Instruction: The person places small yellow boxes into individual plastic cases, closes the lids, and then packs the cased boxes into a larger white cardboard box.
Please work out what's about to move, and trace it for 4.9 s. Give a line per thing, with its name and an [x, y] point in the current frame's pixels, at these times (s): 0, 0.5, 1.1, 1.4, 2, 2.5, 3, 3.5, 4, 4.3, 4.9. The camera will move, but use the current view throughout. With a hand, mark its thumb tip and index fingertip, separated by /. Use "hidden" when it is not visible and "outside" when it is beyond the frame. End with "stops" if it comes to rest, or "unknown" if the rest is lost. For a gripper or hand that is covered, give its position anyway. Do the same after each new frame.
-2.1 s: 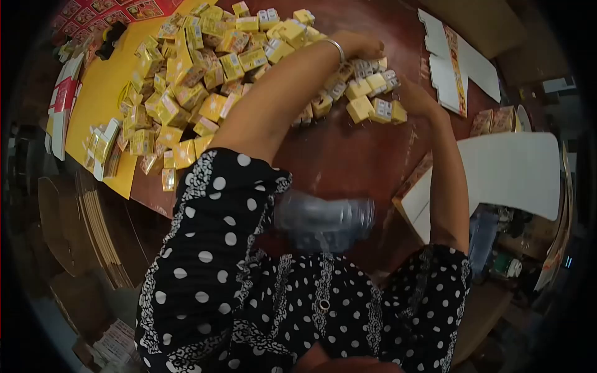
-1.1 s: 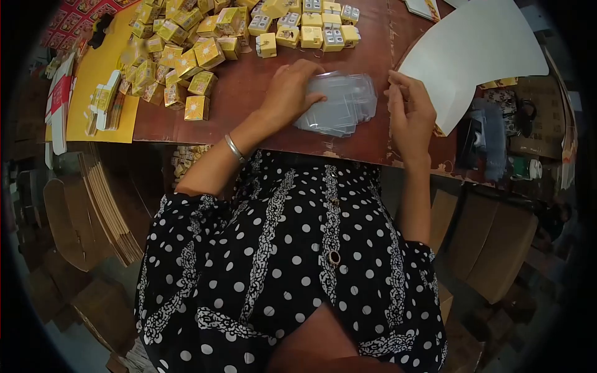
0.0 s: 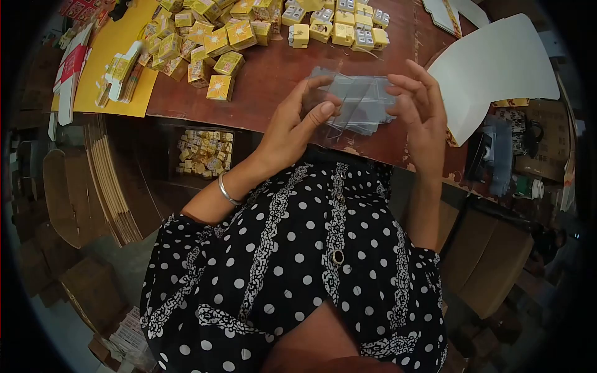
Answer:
clear plastic case: [353, 104] [346, 120] [309, 161] [248, 129] [266, 125] [306, 115] [329, 122] [337, 120] [344, 124] stops
small yellow printed box: [220, 88] [220, 88] [218, 88] [262, 84] [329, 86] [398, 114] [403, 139] [444, 131] [389, 111] [386, 102] [378, 107]
left hand: [332, 105]/[330, 82] [328, 124]/[314, 66] [266, 187]/[263, 127] [215, 151]/[228, 108] [234, 124]/[261, 93] [302, 116]/[315, 89] [336, 118]/[341, 94] [352, 137]/[356, 91] [352, 139]/[361, 90] stops
right hand: [406, 93]/[414, 63] [356, 112]/[367, 66] [223, 99]/[221, 74] [267, 93]/[264, 69] [353, 90]/[320, 63] [407, 111]/[389, 95] [411, 130]/[421, 126] [433, 141]/[453, 125] [395, 126]/[408, 106] [390, 113]/[404, 96] [389, 117]/[392, 97]

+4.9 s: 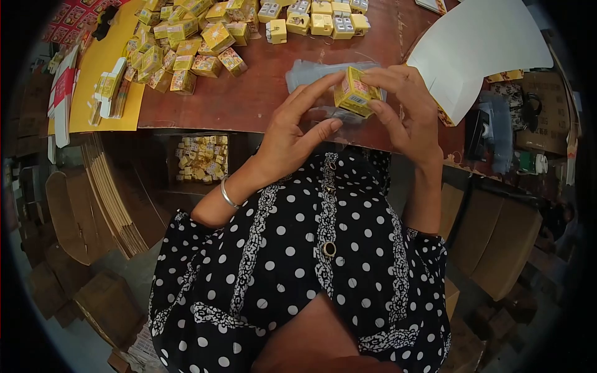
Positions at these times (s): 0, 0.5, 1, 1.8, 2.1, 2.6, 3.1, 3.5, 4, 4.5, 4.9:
clear plastic case: [331, 114] [334, 110] [326, 113] [342, 122] [345, 117] [344, 122] [341, 130] [338, 129] [338, 130] [333, 127] [294, 100]
small yellow printed box: [357, 91] [361, 92] [354, 97] [348, 109] [350, 104] [349, 107] [345, 119] [340, 118] [341, 120] [334, 119] [284, 97]
left hand: [338, 125]/[338, 74] [340, 128]/[316, 66] [332, 133]/[307, 69] [337, 125]/[340, 88] [338, 130]/[338, 83] [334, 126]/[337, 88] [332, 125]/[329, 88] [333, 127]/[332, 85] [332, 129]/[332, 87] [325, 121]/[332, 103] [281, 108]/[267, 54]
right hand: [370, 101]/[370, 79] [373, 104]/[377, 80] [369, 106]/[366, 84] [358, 114]/[356, 96] [361, 119]/[354, 90] [353, 125]/[357, 84] [351, 117]/[363, 111] [347, 109]/[353, 103] [347, 102]/[355, 106] [346, 118]/[346, 109] [331, 123]/[325, 79]

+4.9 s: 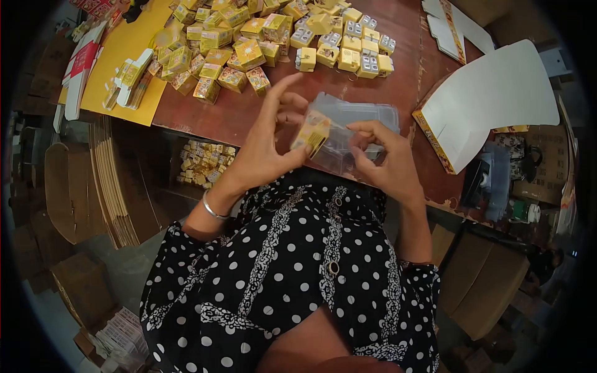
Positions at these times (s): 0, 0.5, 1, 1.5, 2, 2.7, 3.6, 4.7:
clear plastic case: [319, 138] [273, 130] [249, 113] [296, 122] [312, 140] [352, 133] [328, 197] [339, 189]
small yellow printed box: [311, 133] [268, 138] [253, 121] [305, 142] [318, 160] [348, 146] [326, 208] [335, 200]
yellow keychain toy with grey buttons: [305, 59] [304, 58] [322, 41] [323, 93] [361, 123] [372, 107] [331, 186] [338, 180]
left hand: [306, 143]/[302, 88] [264, 152]/[272, 111] [245, 133]/[253, 93] [272, 158]/[303, 100] [268, 150]/[325, 102] [348, 148]/[341, 85] [327, 183]/[326, 166] [328, 193]/[334, 176]
right hand: [347, 162]/[348, 120] [315, 58]/[313, 39] [323, 59]/[338, 15] [329, 124]/[340, 68] [369, 145]/[367, 92] [370, 128]/[389, 78] [339, 186]/[346, 174] [399, 194]/[405, 182]

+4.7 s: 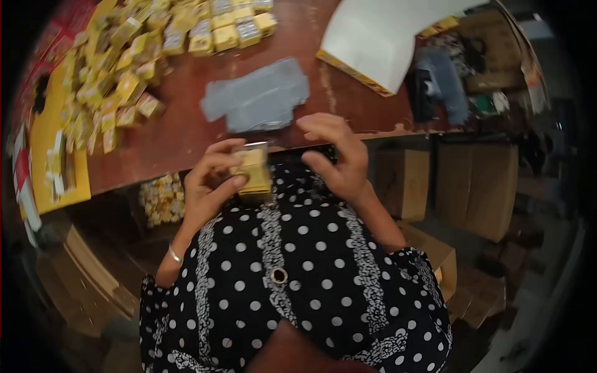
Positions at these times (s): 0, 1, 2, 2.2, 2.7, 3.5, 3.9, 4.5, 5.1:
clear plastic case: [253, 172] [279, 162] [303, 113] [302, 111] [307, 117] [320, 162] [327, 155] [329, 146] [329, 122]
small yellow printed box: [255, 185] [282, 175] [287, 119] [288, 118] [299, 127] [331, 161] [334, 151] [335, 139] [331, 116]
yellow keychain toy with grey buttons: [250, 162] [274, 153] [306, 109] [307, 109] [311, 112] [301, 163] [314, 168] [317, 164] [325, 142]
left hand: [244, 181]/[240, 162] [272, 165]/[269, 148] [298, 136]/[310, 125] [293, 134]/[311, 125] [303, 138]/[307, 122] [307, 171]/[319, 137] [315, 171]/[323, 138] [323, 160]/[324, 123] [317, 149]/[310, 103]
right hand: [319, 146]/[319, 130] [440, 120]/[436, 121] [333, 132]/[334, 100] [328, 126]/[332, 94] [322, 120]/[342, 95] [438, 105]/[433, 104] [434, 109]/[431, 112] [435, 120]/[432, 121] [447, 124]/[447, 122]

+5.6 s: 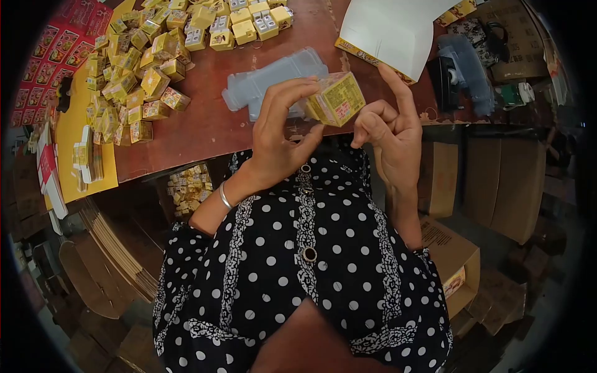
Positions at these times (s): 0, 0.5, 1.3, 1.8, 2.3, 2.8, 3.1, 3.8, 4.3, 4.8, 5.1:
clear plastic case: [331, 101] [330, 104] [350, 105] [377, 2] outside stops
small yellow printed box: [338, 99] [338, 100] [365, 120] outside outside stops
yellow keychain toy with grey buttons: [315, 106] [316, 114] [343, 93] [372, 6] [362, 1] stops
clear plastic case: hidden hidden hidden hidden hidden [272, 85] [272, 85] [276, 82] [265, 99] [203, 151] [181, 174]
left hand: [319, 123]/[315, 86] [322, 129]/[314, 89] [338, 134]/[355, 128] [349, 28]/outside [346, 24]/outside [248, 18]/[241, 12] [150, 66]/[145, 64] [267, 70]/[261, 54] [267, 108]/[260, 73] [200, 154]/[197, 135] [166, 178]/[168, 155]
right hand: [364, 113]/[379, 69] [353, 112]/[376, 71] [358, 87]/[343, 90] [380, 11]/[391, 2] [367, 9]/[372, 7] [406, 38]/[402, 36] [399, 79]/[393, 78] [340, 80]/[334, 69] [297, 114]/[279, 89] [225, 52]/[227, 48] [169, 105]/[171, 79]

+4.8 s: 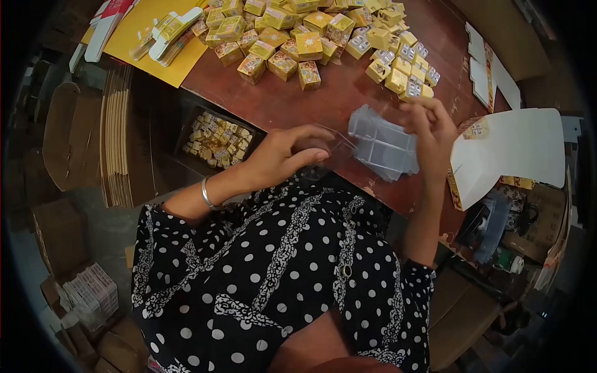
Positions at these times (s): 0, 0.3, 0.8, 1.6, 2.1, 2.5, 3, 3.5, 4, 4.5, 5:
clear plastic case: [322, 152] [282, 149] [268, 123] [275, 131] [290, 134] [305, 133] [323, 133] [334, 135] [351, 140] [365, 168] [368, 172]
small yellow printed box: [309, 75] [310, 73] [322, 85] [325, 87] [323, 90] [337, 104] [353, 96] [350, 118] [359, 124] [374, 159] [376, 165]
left hand: [324, 155]/[330, 136] [274, 144]/[283, 122] [258, 125]/[260, 111] [269, 135]/[263, 116] [300, 139]/[297, 106] [313, 142]/[310, 108] [326, 140]/[325, 107] [334, 143]/[331, 106] [348, 141]/[351, 104] [364, 164]/[364, 129] [366, 174]/[370, 139]
right hand: [409, 108]/[406, 102] [306, 78]/[326, 60] [337, 80]/[354, 75] [324, 84]/[330, 72] [337, 105]/[351, 97] [348, 115]/[351, 94] [369, 107]/[373, 87] [362, 121]/[361, 104] [370, 139]/[384, 104] [386, 161]/[394, 151] [382, 155]/[385, 155]

